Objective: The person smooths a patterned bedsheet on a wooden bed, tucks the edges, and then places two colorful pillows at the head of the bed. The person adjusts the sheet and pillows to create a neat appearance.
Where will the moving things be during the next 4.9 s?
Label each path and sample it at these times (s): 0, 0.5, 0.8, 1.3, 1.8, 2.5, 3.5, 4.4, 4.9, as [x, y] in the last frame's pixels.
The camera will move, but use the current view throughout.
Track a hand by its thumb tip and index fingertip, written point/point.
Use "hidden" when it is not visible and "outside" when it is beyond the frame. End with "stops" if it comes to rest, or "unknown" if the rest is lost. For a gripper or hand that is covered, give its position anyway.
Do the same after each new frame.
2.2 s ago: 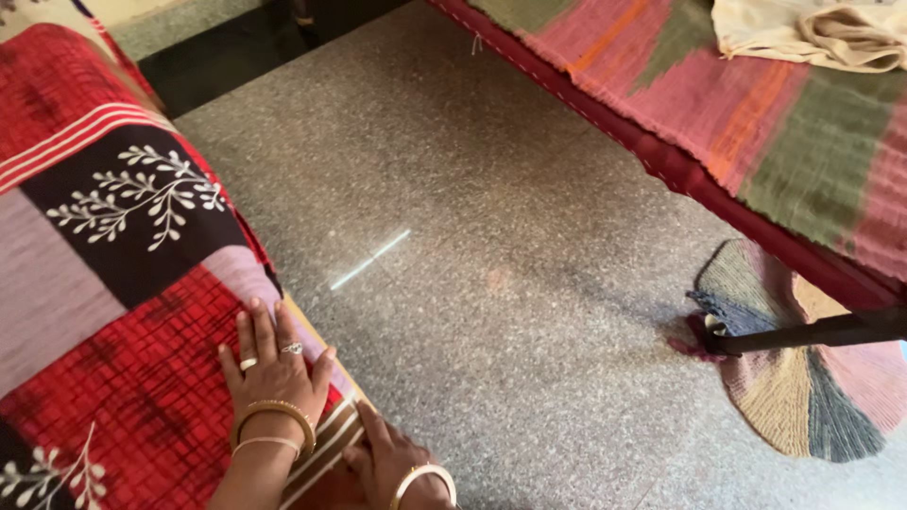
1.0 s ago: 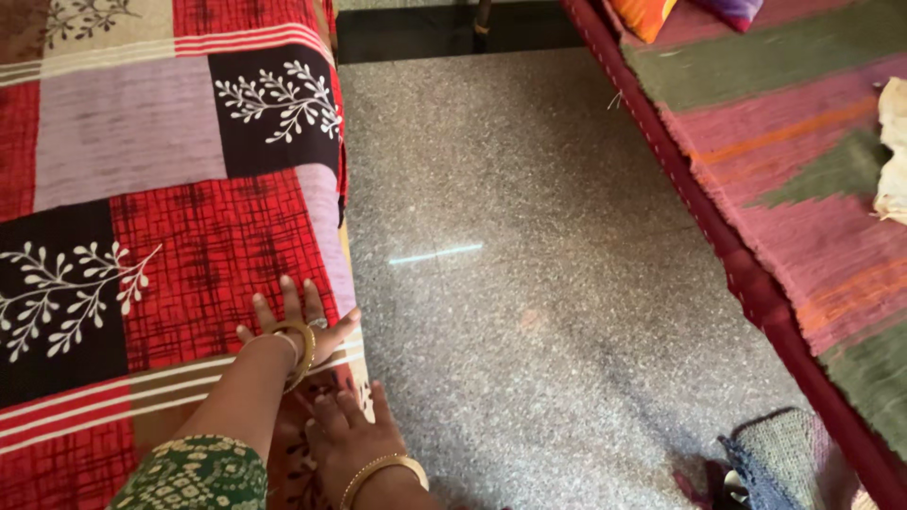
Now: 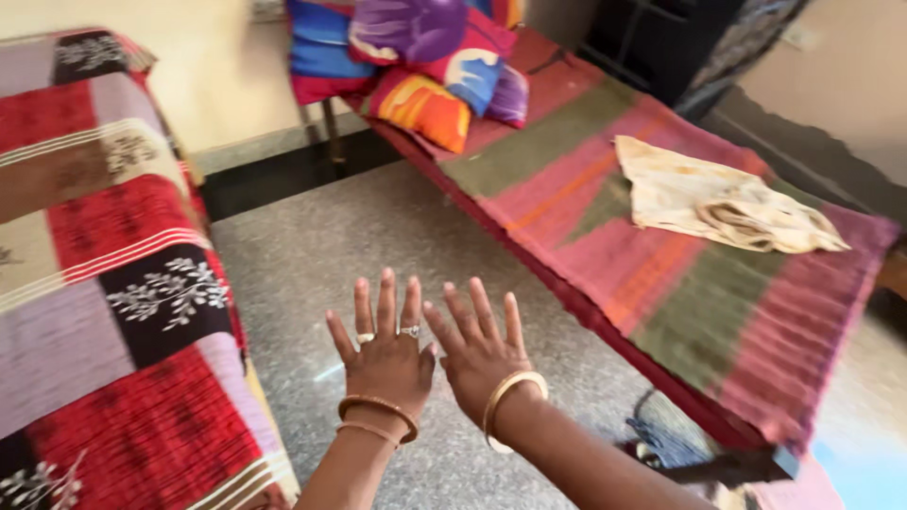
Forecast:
left hand: [430, 353]/[412, 282] [544, 339]/[545, 262] [644, 311]/[671, 235] [742, 377]/[822, 330] outside outside unknown
right hand: [447, 360]/[429, 306] [545, 351]/[549, 288] [645, 326]/[673, 260] [743, 397]/[818, 351] outside outside unknown

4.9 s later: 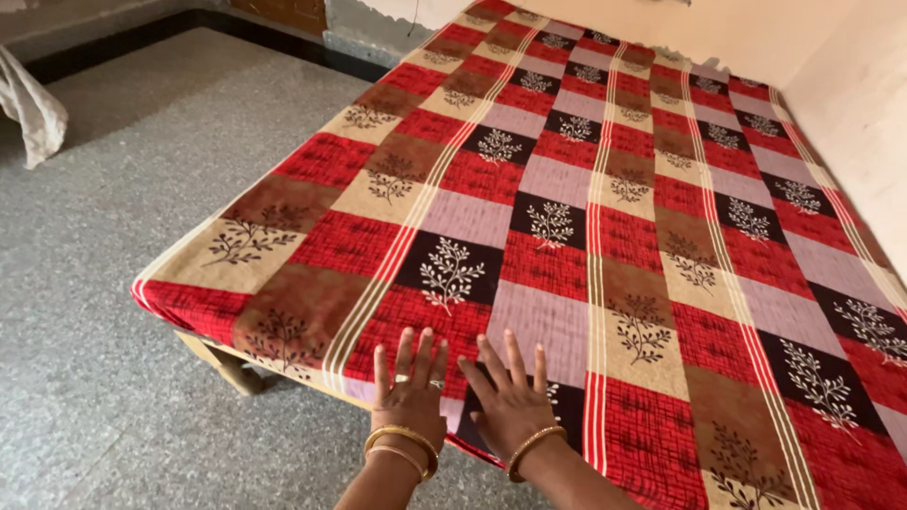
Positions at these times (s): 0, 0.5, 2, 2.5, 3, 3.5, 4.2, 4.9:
red checkered bedsheet with leaf pattern: [588, 227] [588, 227] [601, 216] [597, 177] [601, 165] [589, 145] [604, 175] [592, 174]
left hand: [435, 416]/[441, 346] [432, 455]/[443, 397] [427, 373]/[420, 323] [394, 292]/[390, 252] [408, 271]/[398, 222] [407, 368]/[378, 315] [442, 390]/[422, 341] [463, 380]/[417, 326]
right hand: [475, 415]/[463, 356] [500, 454]/[478, 401] [452, 458]/[451, 371] [429, 400]/[417, 351] [428, 438]/[431, 376] [432, 442]/[415, 404] [461, 431]/[462, 371] [449, 426]/[477, 354]

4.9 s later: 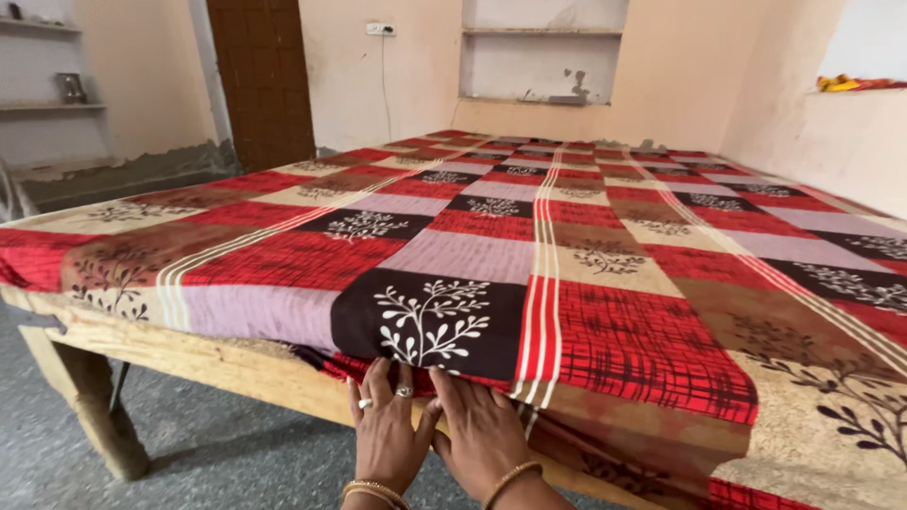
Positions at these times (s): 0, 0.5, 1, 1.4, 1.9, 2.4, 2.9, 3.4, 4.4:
red checkered bedsheet with leaf pattern: [503, 238] [495, 239] [497, 242] [501, 246] [500, 247] [506, 249] [506, 241] [514, 248] [579, 267]
left hand: [439, 399]/[400, 359] [424, 395]/[419, 381] [420, 379]/[406, 395] [400, 426]/[389, 376] [412, 404]/[397, 392] [417, 405]/[406, 392] [444, 440]/[427, 382] [497, 482]/[466, 412] [643, 506]/[641, 438]
right hand: [429, 431]/[440, 359] [432, 390]/[444, 377] [424, 451]/[430, 391] [423, 441]/[443, 382] [426, 449]/[444, 397] [427, 434]/[442, 396] [451, 477]/[463, 412] [531, 472]/[556, 422] [639, 496]/[651, 448]

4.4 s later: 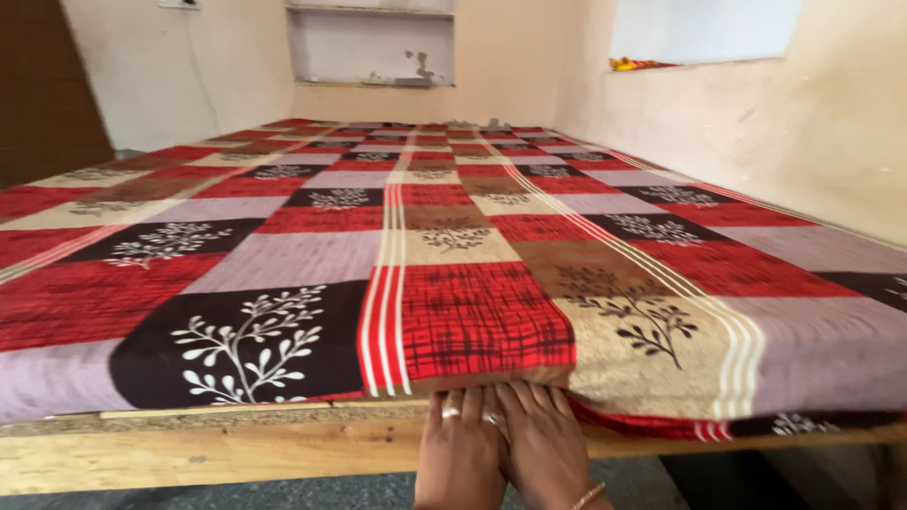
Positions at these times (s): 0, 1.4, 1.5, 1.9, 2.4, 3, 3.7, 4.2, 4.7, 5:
red checkered bedsheet with leaf pattern: [411, 234] [429, 228] [427, 228] [406, 228] [388, 248] [370, 250] [396, 257] [400, 255] [387, 250] [385, 252]
left hand: [498, 433]/[487, 375] [510, 418]/[513, 374] [510, 417]/[504, 373] [416, 425]/[385, 392] [362, 439]/[345, 416] [339, 451]/[302, 427] [466, 439]/[450, 394] [507, 438]/[479, 383] [529, 446]/[504, 389] [546, 448]/[513, 389]
right hand: [495, 426]/[499, 381] [549, 430]/[557, 370] [543, 431]/[548, 368] [431, 457]/[428, 389] [378, 488]/[367, 403] outside/[451, 435] [477, 451]/[464, 395] [524, 431]/[531, 377] [540, 464]/[561, 401] [549, 420]/[573, 374]

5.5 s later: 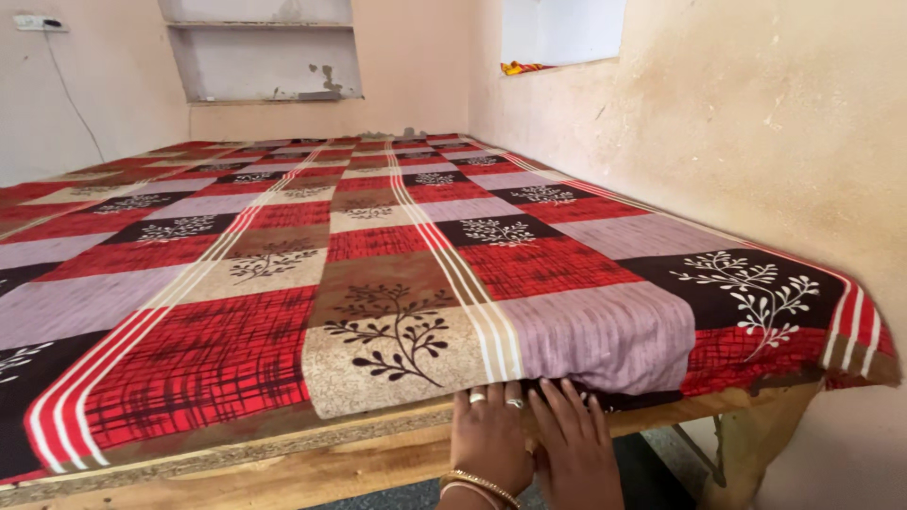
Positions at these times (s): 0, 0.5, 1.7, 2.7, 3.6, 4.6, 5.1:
red checkered bedsheet with leaf pattern: [319, 255] [325, 251] [365, 253] [353, 245] [336, 237] [323, 242] [317, 244]
left hand: [531, 440]/[511, 375] [550, 448]/[533, 377] [557, 467]/[536, 376] [543, 471]/[523, 376] [523, 465]/[503, 368] [509, 483]/[495, 379] [519, 483]/[497, 384]
right hand: [536, 448]/[537, 391] [537, 399]/[537, 367] [596, 419]/[602, 372] [648, 382]/[667, 366] [674, 363]/[715, 348] [698, 359]/[734, 346] [744, 373]/[756, 365]

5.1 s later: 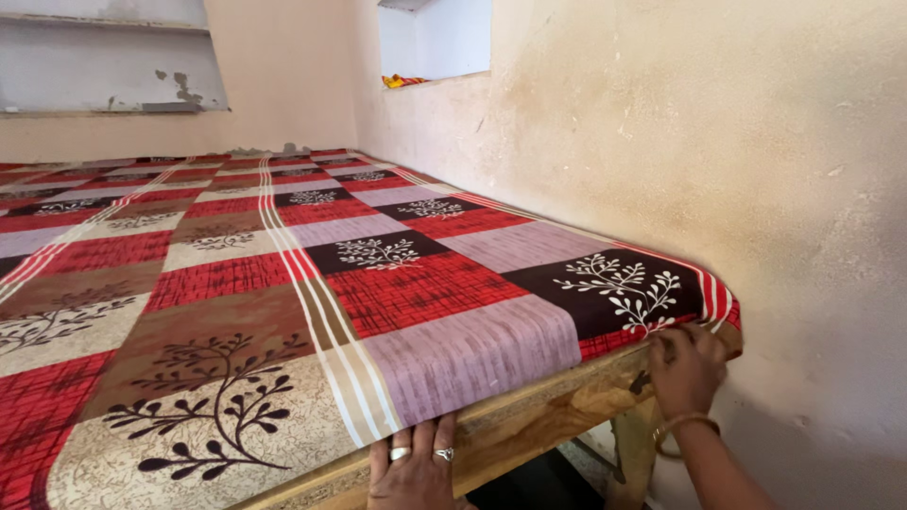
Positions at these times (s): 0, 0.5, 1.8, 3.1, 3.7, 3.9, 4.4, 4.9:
red checkered bedsheet with leaf pattern: [227, 280] [227, 289] [225, 295] [248, 287] [277, 272] [285, 276] [283, 282] [308, 293]
left hand: [477, 500]/[443, 403] [483, 507]/[449, 408] [444, 481]/[445, 420] [472, 479]/[450, 403] [559, 439]/[555, 402] [572, 448]/[572, 387] [549, 413]/[585, 349] [536, 414]/[561, 356]
right hand: [655, 351]/[663, 343] [674, 345]/[692, 329] [663, 358]/[666, 338] [654, 356]/[666, 351] [651, 332]/[660, 313] [628, 353]/[658, 333] [655, 347]/[700, 332] [611, 336]/[608, 316]

